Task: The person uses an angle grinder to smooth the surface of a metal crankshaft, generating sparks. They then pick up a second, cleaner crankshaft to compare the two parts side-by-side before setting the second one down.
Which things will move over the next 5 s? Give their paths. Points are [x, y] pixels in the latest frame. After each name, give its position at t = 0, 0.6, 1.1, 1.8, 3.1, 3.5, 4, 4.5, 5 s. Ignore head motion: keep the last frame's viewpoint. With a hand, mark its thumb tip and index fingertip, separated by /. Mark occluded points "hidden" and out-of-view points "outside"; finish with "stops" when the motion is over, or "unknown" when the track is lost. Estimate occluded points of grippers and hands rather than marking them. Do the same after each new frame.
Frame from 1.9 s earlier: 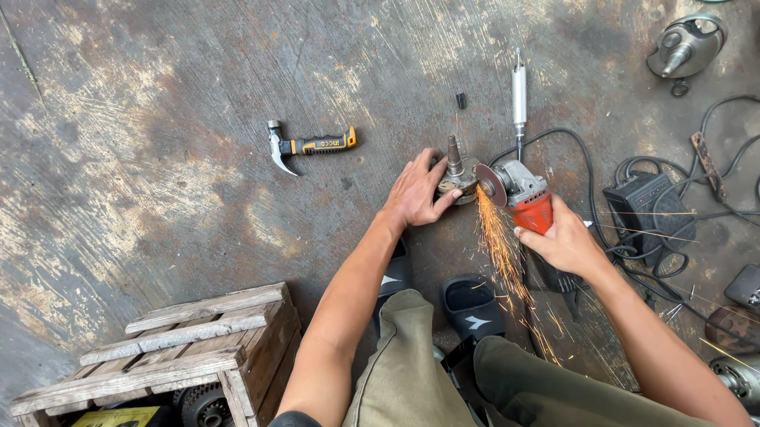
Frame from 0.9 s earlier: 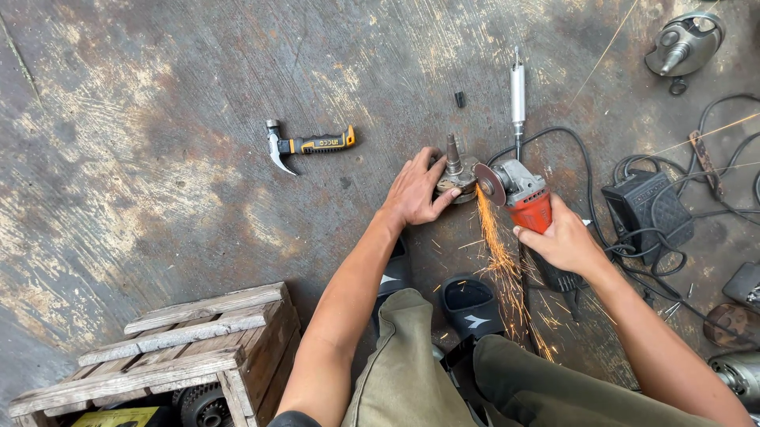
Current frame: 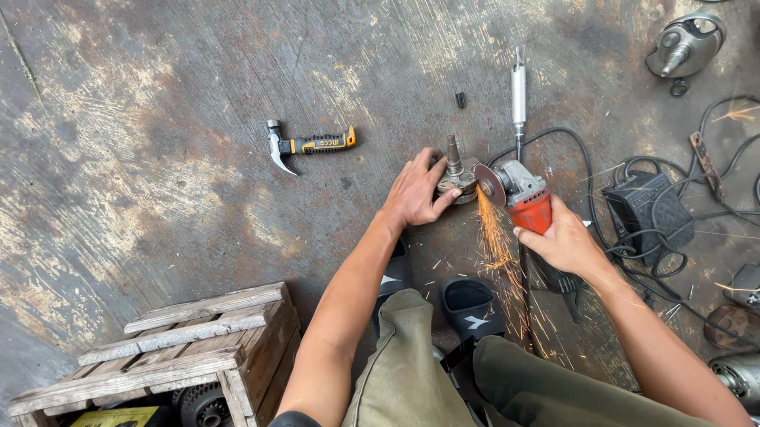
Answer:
red and black angle grinder: [532, 216] [531, 215] [545, 220] [555, 221] [573, 228] [573, 228] [567, 225] [562, 226] [561, 227]
rusty worn crankshaft: [458, 179] [457, 179] [455, 174] [441, 175] [464, 208] [491, 209] [484, 207] [480, 198] [501, 211]
left hand: [453, 194]/[449, 160] [452, 192]/[447, 160] [450, 191]/[444, 159] [456, 211]/[425, 159] [467, 223]/[458, 199] [496, 225]/[492, 193] [488, 246]/[473, 165] [469, 228]/[484, 180] [524, 243]/[473, 177]
right hand: [517, 238]/[534, 206] [517, 238]/[534, 207] [525, 240]/[540, 214] [544, 235]/[550, 211] [564, 238]/[573, 211] [563, 240]/[586, 197] [560, 234]/[582, 208] [556, 237]/[575, 205] [553, 240]/[573, 204]

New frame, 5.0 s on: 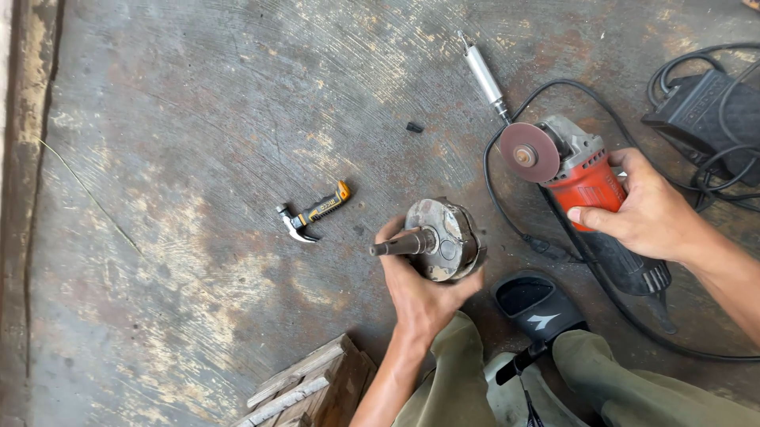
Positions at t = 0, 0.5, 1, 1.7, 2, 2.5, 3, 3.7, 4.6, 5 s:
red and black angle grinder: [593, 199] [600, 199] [604, 197] [595, 200] [594, 200] [577, 197] [563, 193] [554, 193] [549, 194] [542, 198]
rusty worn crankshaft: [443, 240] [454, 244] [452, 249] [452, 254] [458, 262] [459, 256] [443, 244] [441, 248] [441, 250] [446, 257]
left hand: [481, 263]/[404, 217] [489, 277]/[425, 224] [480, 286]/[429, 227] [468, 290]/[446, 230] [472, 305]/[458, 235] [486, 294]/[435, 224] [468, 274]/[412, 221] [466, 287]/[408, 216] [451, 288]/[428, 234] [450, 293]/[449, 223]
right hand: [583, 220]/[604, 164] [584, 218]/[609, 159] [585, 221]/[610, 161] [577, 222]/[603, 163] [576, 223]/[603, 163] [562, 219]/[589, 163] [555, 212]/[580, 171] [547, 209]/[562, 178] [544, 202]/[553, 165] [538, 202]/[541, 173]

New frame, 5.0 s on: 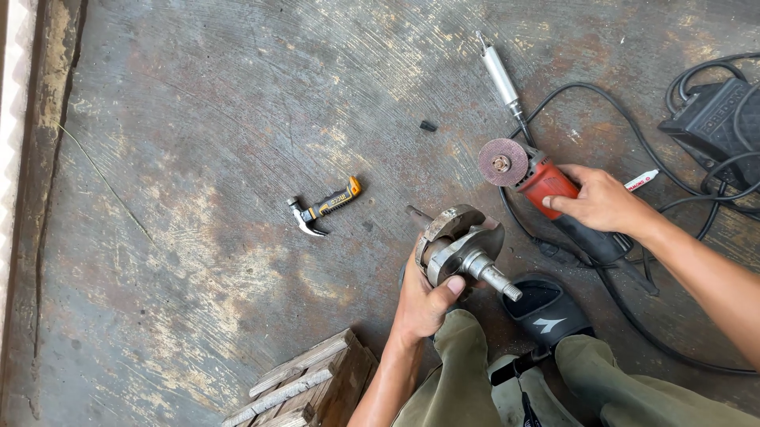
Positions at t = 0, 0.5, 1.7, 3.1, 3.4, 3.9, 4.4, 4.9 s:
red and black angle grinder: [558, 196] [557, 195] [562, 190] [545, 220] stops
rusty worn crankshaft: [460, 249] [465, 255] [469, 261] [473, 213] [499, 155] [510, 139] [514, 234] [511, 309]
clean silver crankshaft: hidden hidden hidden outside outside outside [671, 149] [756, 257]
left hand: [462, 284]/[464, 217] [457, 288]/[469, 241] [456, 298]/[470, 249] [466, 241]/[478, 198] [496, 185]/[511, 131] [512, 173]/[516, 119] [513, 287]/[529, 202] [512, 372]/[528, 260]
right hand: [554, 202]/[558, 173] [554, 201]/[560, 172] [562, 194]/[572, 163] [626, 81]/[664, 42] outside outside [646, 188]/[685, 125] [663, 252]/outside

